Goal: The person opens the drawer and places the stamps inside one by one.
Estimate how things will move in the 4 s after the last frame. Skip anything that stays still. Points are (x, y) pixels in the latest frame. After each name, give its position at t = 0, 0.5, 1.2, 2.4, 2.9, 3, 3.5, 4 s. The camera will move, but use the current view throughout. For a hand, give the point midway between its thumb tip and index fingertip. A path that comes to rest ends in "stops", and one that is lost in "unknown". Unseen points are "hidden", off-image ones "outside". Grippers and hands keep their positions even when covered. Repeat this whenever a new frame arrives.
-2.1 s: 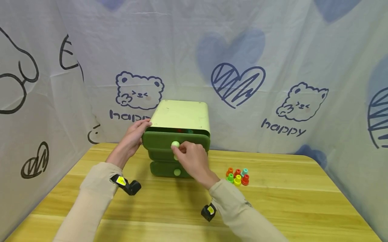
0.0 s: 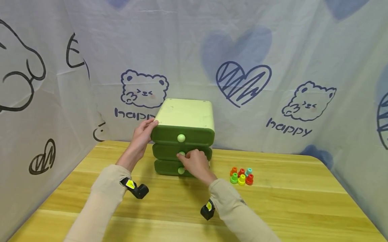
dark green drawer with round knob: (181, 152) (181, 153) (181, 161) (178, 172) (178, 175) (178, 176) stops
right hand: (182, 159) (181, 162) (179, 168) (176, 180) (175, 184) (175, 185) (175, 192) (203, 191)

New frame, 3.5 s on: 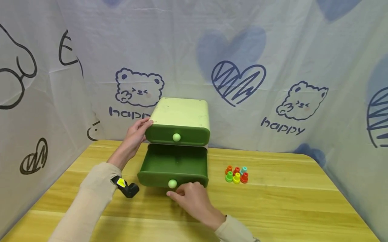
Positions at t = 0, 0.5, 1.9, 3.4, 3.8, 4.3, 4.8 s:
red stamp: (244, 178) (244, 178) (244, 178) (240, 171) (232, 167) (223, 162) (210, 157)
right hand: (171, 190) (198, 189) (242, 173) (237, 166) (228, 163) (221, 158) (207, 152)

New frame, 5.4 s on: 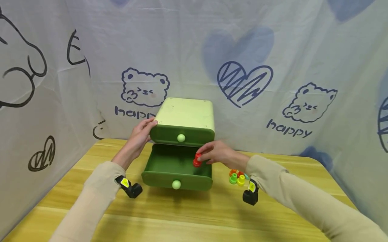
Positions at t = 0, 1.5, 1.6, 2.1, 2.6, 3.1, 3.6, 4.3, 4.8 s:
red stamp: (198, 160) (186, 167) stops
right hand: (196, 156) (184, 161) (185, 161) (197, 156) (223, 151) (239, 163) (240, 173) (239, 176) (237, 173)

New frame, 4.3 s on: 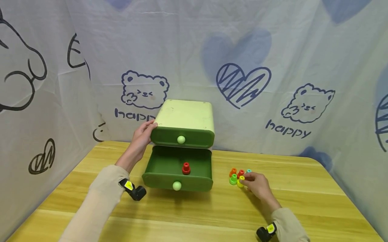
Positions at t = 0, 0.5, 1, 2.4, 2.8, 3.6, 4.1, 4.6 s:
yellow stamp: (241, 182) (240, 178) (236, 174) (219, 162) (213, 160) (201, 164) (197, 165) (193, 167)
right hand: (239, 176) (237, 174) (233, 170) (217, 159) (210, 155) (199, 160) (195, 162) (191, 163)

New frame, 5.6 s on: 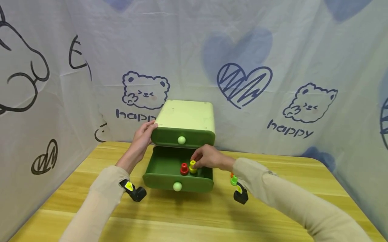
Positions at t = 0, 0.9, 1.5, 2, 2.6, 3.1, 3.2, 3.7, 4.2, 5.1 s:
green stamp: (234, 180) (234, 180) (234, 180) (234, 180) (234, 180) (233, 180) (231, 181) (230, 178) (226, 172) (221, 161)
right hand: (191, 163) (201, 156) (228, 158) (236, 170) (233, 175) (230, 176) (229, 175) (227, 173) (224, 167) (218, 157)

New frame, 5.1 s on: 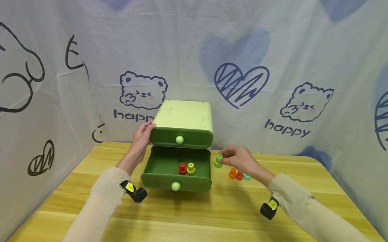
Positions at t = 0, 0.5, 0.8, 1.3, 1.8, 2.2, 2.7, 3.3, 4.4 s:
green stamp: (219, 161) (208, 160) (202, 163) (197, 169) stops
right hand: (216, 156) (205, 156) (200, 159) (196, 167) (193, 168) (194, 168) (195, 162) (195, 167) (176, 181)

